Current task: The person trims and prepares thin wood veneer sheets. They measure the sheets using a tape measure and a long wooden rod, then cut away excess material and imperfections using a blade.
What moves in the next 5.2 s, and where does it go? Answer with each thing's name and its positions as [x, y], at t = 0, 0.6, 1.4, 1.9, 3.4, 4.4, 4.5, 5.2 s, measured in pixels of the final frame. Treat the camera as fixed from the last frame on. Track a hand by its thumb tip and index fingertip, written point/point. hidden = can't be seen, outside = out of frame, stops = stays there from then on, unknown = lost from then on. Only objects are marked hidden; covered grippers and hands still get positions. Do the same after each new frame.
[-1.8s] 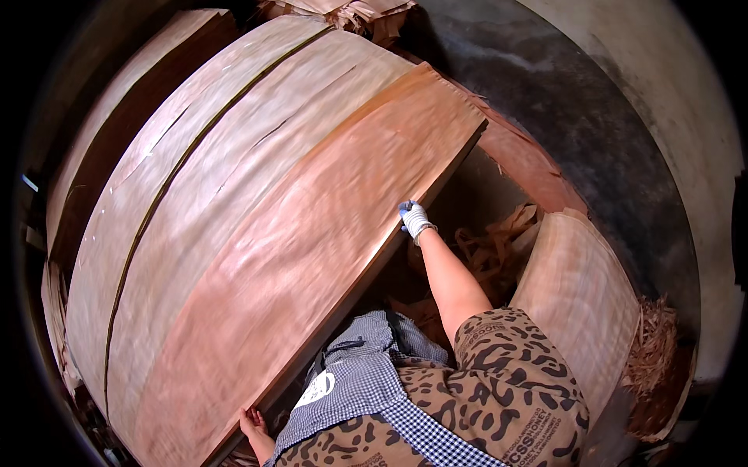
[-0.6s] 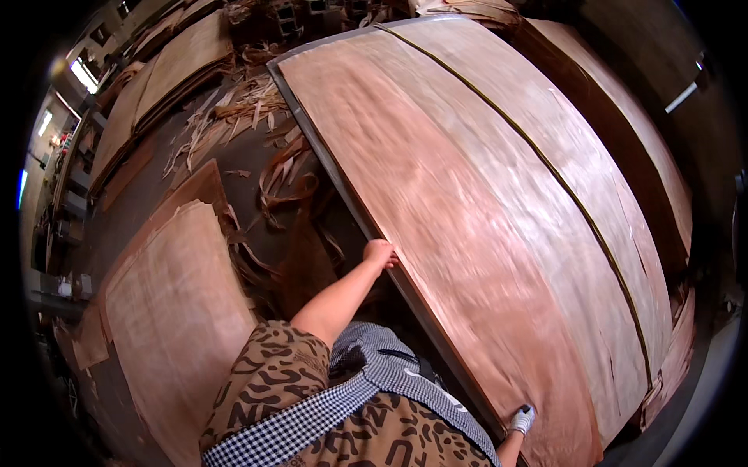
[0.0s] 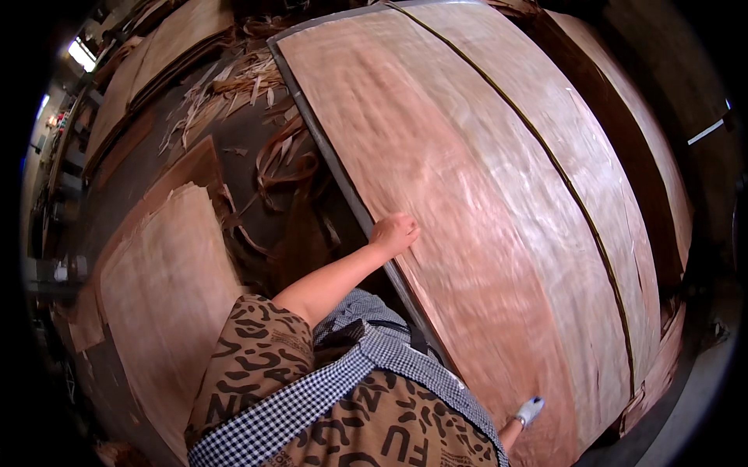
black utility knife: [535, 400] [415, 173] [340, 34] [390, 171] [535, 410] [563, 460] outside [601, 460]
left hand: [417, 231]/[412, 227] [375, 92]/[375, 79] [333, 42]/[333, 34] [335, 44]/[333, 33] [487, 346]/[501, 336] [536, 438]/[548, 431] stops
right hand: [533, 395]/[532, 395] [417, 182]/[415, 186] [346, 41]/[350, 42] [395, 197]/[397, 196] [529, 414]/[528, 413] [560, 460]/[558, 459] outside [603, 450]/[600, 451]

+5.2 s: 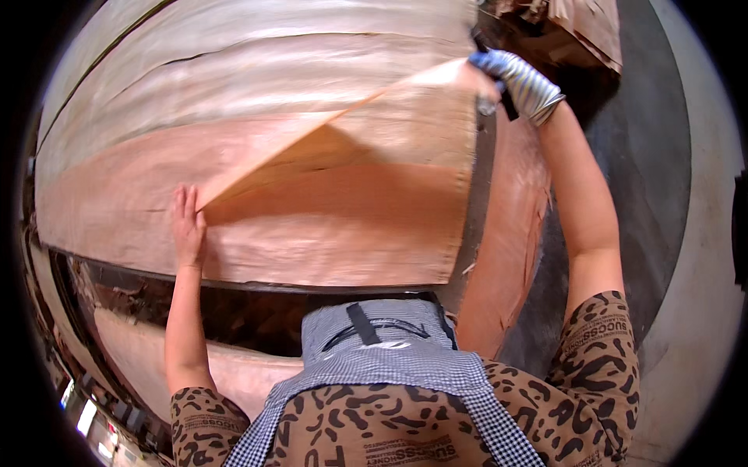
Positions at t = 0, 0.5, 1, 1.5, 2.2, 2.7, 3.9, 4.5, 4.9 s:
tapered reddish veneer strip: [292, 146] [204, 99] [189, 75] stops
black utility knife: [496, 79] [432, 120] [341, 157] stops
white paper tape strip: hidden hidden hidden hidden hidden [592, 77] outside [523, 51] [568, 108]
left hand: [198, 211]/[194, 185] [184, 72]/[192, 67] [290, 159]/[292, 126] [449, 201]/[459, 185] [501, 87]/[499, 83] [581, 74]/[579, 70] [479, 12]/outside [536, 30]/[508, 14] [549, 87]/[545, 89]
right hand: [475, 59]/[476, 70] [450, 112]/[449, 110] [402, 167]/[405, 149] [531, 257]/[532, 244] [572, 231]/[570, 225] [606, 101]/[602, 85] outside [556, 20]/[557, 20] [549, 74]/[532, 77]

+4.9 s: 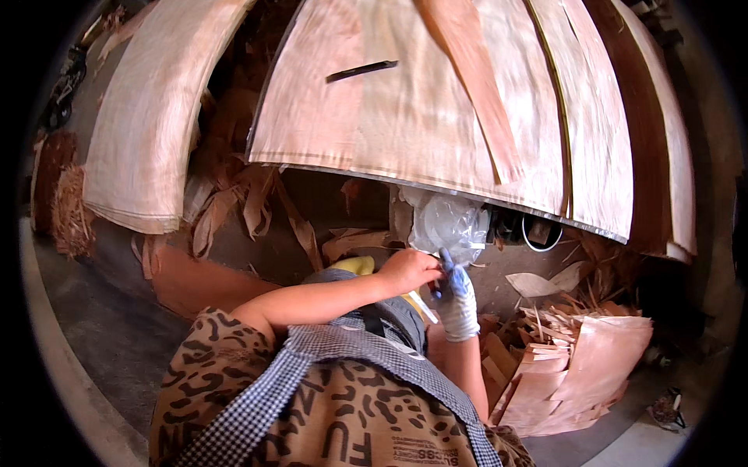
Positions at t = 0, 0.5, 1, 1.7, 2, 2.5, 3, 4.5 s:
tapered reddish veneer strip: [465, 53] [465, 53] [465, 53] [465, 53] [465, 53] [465, 53] [465, 53] outside
black utility knife: [361, 71] [361, 71] [361, 71] [371, 78] [339, 58] [252, 69] [344, 9] outside
white paper tape strip: [421, 306] [375, 163] [410, 101] [401, 98] [370, 71] [331, 40] [303, 20] outside
left hand: [439, 277]/[436, 277] [336, 159]/[332, 133] [348, 146]/[355, 134] [351, 93]/[347, 84] [318, 77]/[316, 79] [231, 63]/[235, 62] outside outside
right hand: [454, 271]/[448, 259] [378, 166]/[383, 172] [406, 103]/[408, 106] [397, 49]/[394, 50] [374, 69]/[374, 71] [253, 67]/[258, 69] [344, 3]/[341, 7] outside

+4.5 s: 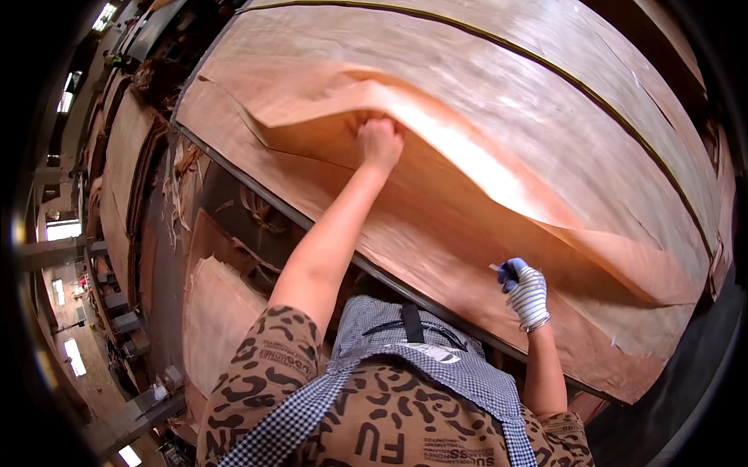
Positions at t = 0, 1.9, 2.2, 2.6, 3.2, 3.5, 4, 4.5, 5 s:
tapered reddish veneer strip: [432, 123] [319, 70] [367, 72] [406, 4] [514, 78] stops
black utility knife: [510, 277] [281, 145] [327, 93] [279, 27] [227, 70] [225, 70] [236, 64] [242, 161] [282, 195]
white paper tape strip: [496, 269] [279, 142] [320, 125] [270, 43] [223, 95] [225, 95] [239, 83] [248, 142] [268, 216]
left hand: [405, 129]/[399, 124] [267, 151]/[275, 134] [240, 141]/[248, 128] [212, 108]/[208, 96] [215, 93]/[208, 84] [219, 88]/[217, 78] [215, 85]/[218, 79] [189, 115]/[194, 114] [207, 133]/[209, 140]
right hand: [509, 276]/[507, 268] [285, 145]/[290, 145] [325, 92]/[330, 90] [271, 25]/[273, 24] [222, 76]/[226, 77] [223, 77]/[228, 77] [235, 69]/[236, 70] [243, 166]/[246, 171] [282, 191]/[287, 192]

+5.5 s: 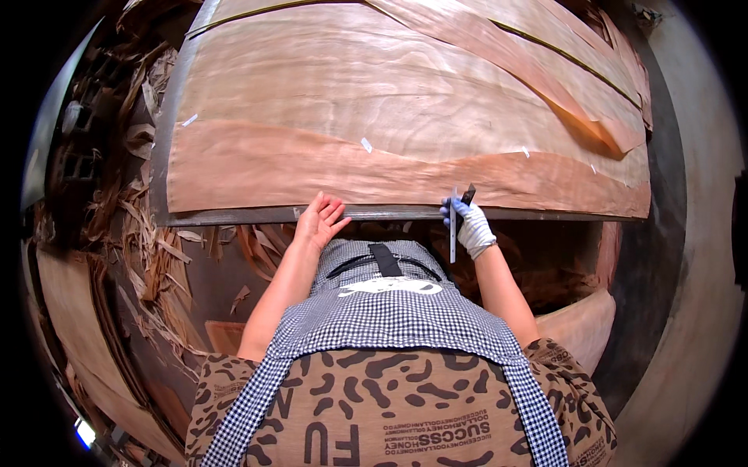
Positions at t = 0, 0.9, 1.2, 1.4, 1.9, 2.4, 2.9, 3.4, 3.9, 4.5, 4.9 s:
wide reddish veneer sheet: [380, 179] [377, 173] [470, 136] stops
tapered reddish veneer strip: [491, 49] [491, 49] [491, 49] [491, 49] [491, 49] [491, 49] [491, 49] [491, 49] [491, 49] [515, 64] [533, 17]
black utility knife: [465, 201] [490, 229] [499, 237] [523, 243] [495, 258] [483, 119] [498, 186] [560, 212] [618, 316] [697, 218] [687, 147]
white paper tape strip: [452, 231] [487, 250] [484, 262] [502, 262] [480, 284] [466, 154] [474, 197] [378, 134] [507, 127] [506, 140] [498, 35]
pale veneer strip with knothole: hidden [400, 202] [399, 223] [413, 238] [484, 237] [492, 181] [494, 178] [460, 169] [548, 181] [571, 167] [581, 170]
left hand: [321, 194]/[330, 198] [295, 185]/[294, 187] [300, 247]/[303, 246] [304, 273]/[306, 273] [228, 190]/[232, 180] [394, 69]/[404, 15] [505, 144]/[514, 131] [440, 123]/[448, 115] [554, 128]/[554, 123] [527, 81]/[520, 61] [525, 7]/[518, 1]
right hand: [454, 200]/[448, 202] [482, 228]/[477, 228] [488, 234]/[487, 234] [508, 237]/[506, 236] [486, 253]/[481, 255] [484, 96]/[469, 97] [498, 187]/[498, 185] [558, 219]/[558, 207] [616, 317]/[618, 311] [695, 213]/[697, 211] [687, 146]/[687, 144]

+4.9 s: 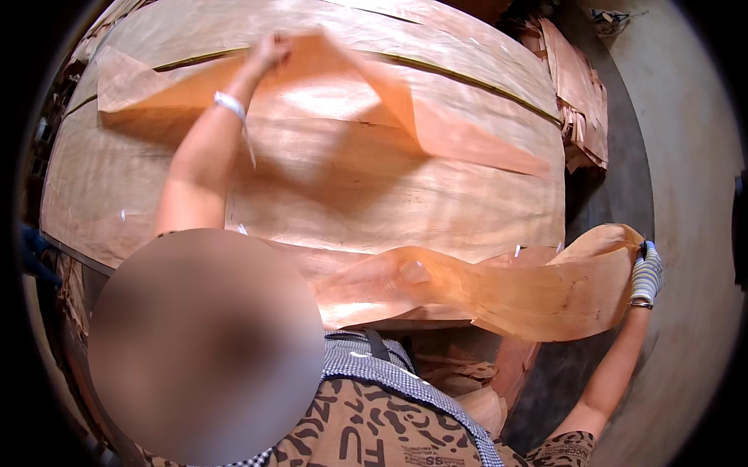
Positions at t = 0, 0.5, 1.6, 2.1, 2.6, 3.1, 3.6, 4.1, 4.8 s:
tapered reddish veneer strip: [327, 64] [413, 76] stops
black utility knife: [644, 251] [623, 187] [594, 227] [555, 208] [511, 190] [458, 171] [391, 156] [496, 184] [504, 208]
white paper tape strip: [238, 117] [204, 260] [285, 418] [364, 238] [348, 251] [402, 262] [377, 254] [377, 252] [379, 248]
pale veneer strip with knothole: [438, 280] [438, 264] [387, 265] [487, 159] [462, 167] stops
left hand: [298, 55]/[290, 51] [247, 132]/[237, 112] [197, 340]/[187, 316] [390, 119]/[386, 113] [357, 147]/[346, 146] [434, 168]/[439, 154] [381, 155]/[378, 133] [403, 162]/[384, 132] [404, 161]/[385, 130]
right hand: [644, 250]/[646, 245] [626, 193]/[628, 189] [592, 230]/[594, 224] [650, 213]/[650, 213] [606, 164]/[608, 156] [457, 178]/[456, 180] [407, 160]/[407, 162] [499, 188]/[501, 184] [509, 212]/[514, 211]

